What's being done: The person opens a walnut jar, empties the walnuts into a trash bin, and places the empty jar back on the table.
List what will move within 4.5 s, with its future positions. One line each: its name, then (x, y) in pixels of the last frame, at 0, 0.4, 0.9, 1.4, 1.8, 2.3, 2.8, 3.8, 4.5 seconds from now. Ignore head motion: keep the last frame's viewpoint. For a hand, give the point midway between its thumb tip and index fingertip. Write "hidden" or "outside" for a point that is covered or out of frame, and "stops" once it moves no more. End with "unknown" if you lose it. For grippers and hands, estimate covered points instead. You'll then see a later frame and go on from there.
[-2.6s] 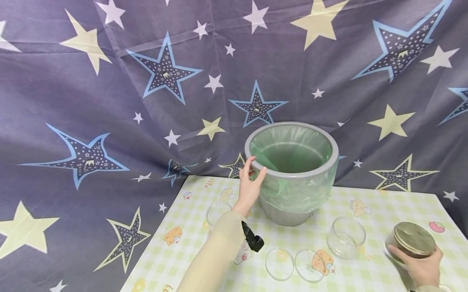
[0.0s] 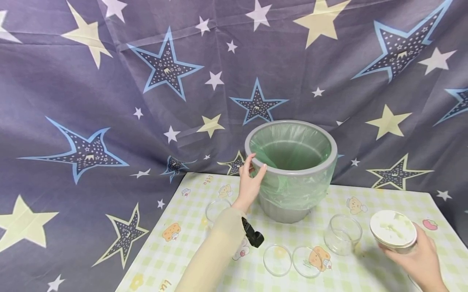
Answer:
clear glass jar: (393, 242) (386, 237) (362, 236) (330, 246) (316, 252) (307, 254) (302, 253) stops
gold metal jar lid: (393, 228) (383, 226) (354, 230) (320, 242) (304, 249) (297, 249) (292, 245) (296, 242) (289, 246)
left hand: (254, 159) (254, 158) (250, 177) (290, 232) (300, 253) (298, 256) (294, 252) (297, 238) (288, 253)
right hand: (384, 233) (373, 231) (350, 233) (316, 242) (300, 249) (292, 249) (288, 248) stops

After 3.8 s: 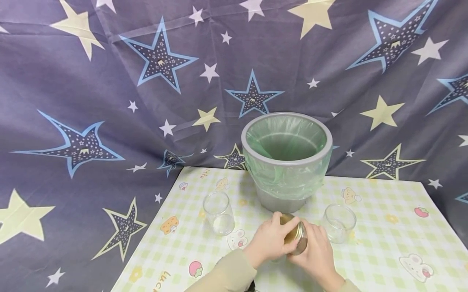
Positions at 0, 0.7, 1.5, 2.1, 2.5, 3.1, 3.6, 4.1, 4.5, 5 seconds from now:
left hand: (292, 228) (284, 242) (290, 225) (293, 243) (285, 242) (288, 229) (286, 242) (285, 239) (286, 233) (285, 228)

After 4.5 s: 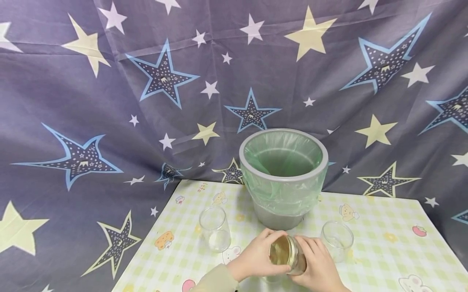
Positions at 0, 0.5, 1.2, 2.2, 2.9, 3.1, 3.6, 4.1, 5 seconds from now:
clear glass jar: (297, 258) (297, 258) (297, 263) (294, 259) (303, 253) (305, 251) (308, 251) (310, 250) (312, 248)
gold metal jar lid: (283, 252) (284, 252) (284, 259) (279, 255) (250, 250) (245, 253) (243, 256) (243, 257) (240, 261)
bunch of walnuts: hidden hidden hidden (294, 261) (298, 252) (301, 250) (304, 250) (306, 250) (308, 248)
left hand: (283, 249) (283, 244) (284, 262) (279, 251) (252, 247) (245, 249) (242, 253) (240, 254) (235, 256)
right hand: (284, 255) (285, 254) (286, 259) (285, 255) (294, 251) (297, 250) (299, 250) (302, 250) (303, 247)

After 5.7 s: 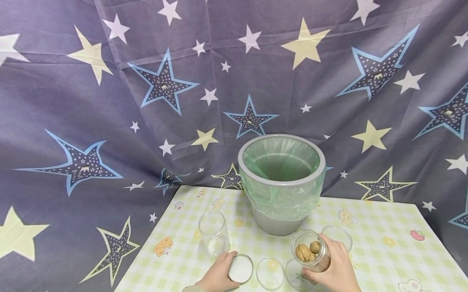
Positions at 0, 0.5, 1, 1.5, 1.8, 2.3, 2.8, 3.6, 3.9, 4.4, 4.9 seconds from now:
clear glass jar: (312, 251) (311, 251) (313, 252) (314, 252) (314, 252) (315, 251) (323, 236) (330, 163) (325, 157) (320, 154) (319, 152)
bunch of walnuts: (308, 251) (308, 251) (309, 252) (310, 252) (311, 252) (311, 251) (319, 237) (322, 167) (319, 160) (318, 159) (316, 158)
left hand: (233, 268) (233, 267) (238, 258) (236, 210) (236, 181) (241, 166) stops
right hand: (302, 250) (303, 250) (303, 251) (305, 251) (305, 250) (306, 248) (315, 235) (325, 165) (321, 157) (317, 151) (314, 151)

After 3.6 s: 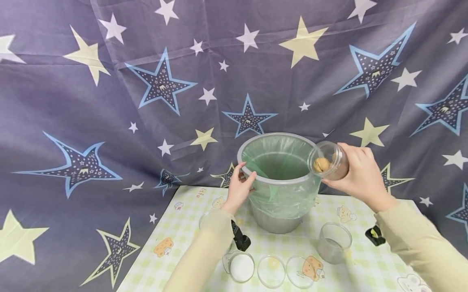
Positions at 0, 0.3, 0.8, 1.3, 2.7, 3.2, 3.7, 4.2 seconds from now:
clear glass jar: (329, 161) (324, 155) (320, 152) (318, 151) (318, 148) (318, 150) (314, 152) (311, 153)
bunch of walnuts: (322, 165) (318, 158) (318, 157) (315, 156) (312, 152) (303, 154) hidden hidden
right hand: (325, 164) (320, 155) (316, 150) (313, 149) (314, 147) (316, 148) (308, 147) (305, 145)

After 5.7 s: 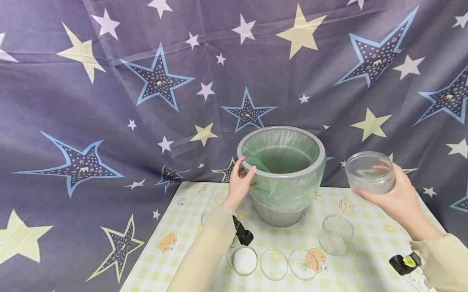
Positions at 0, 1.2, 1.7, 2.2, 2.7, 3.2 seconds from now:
clear glass jar: (370, 174) (387, 228) (381, 235) (379, 235) (381, 240) (385, 247)
right hand: (358, 175) (384, 223) (377, 229) (375, 232) (377, 235) (383, 240)

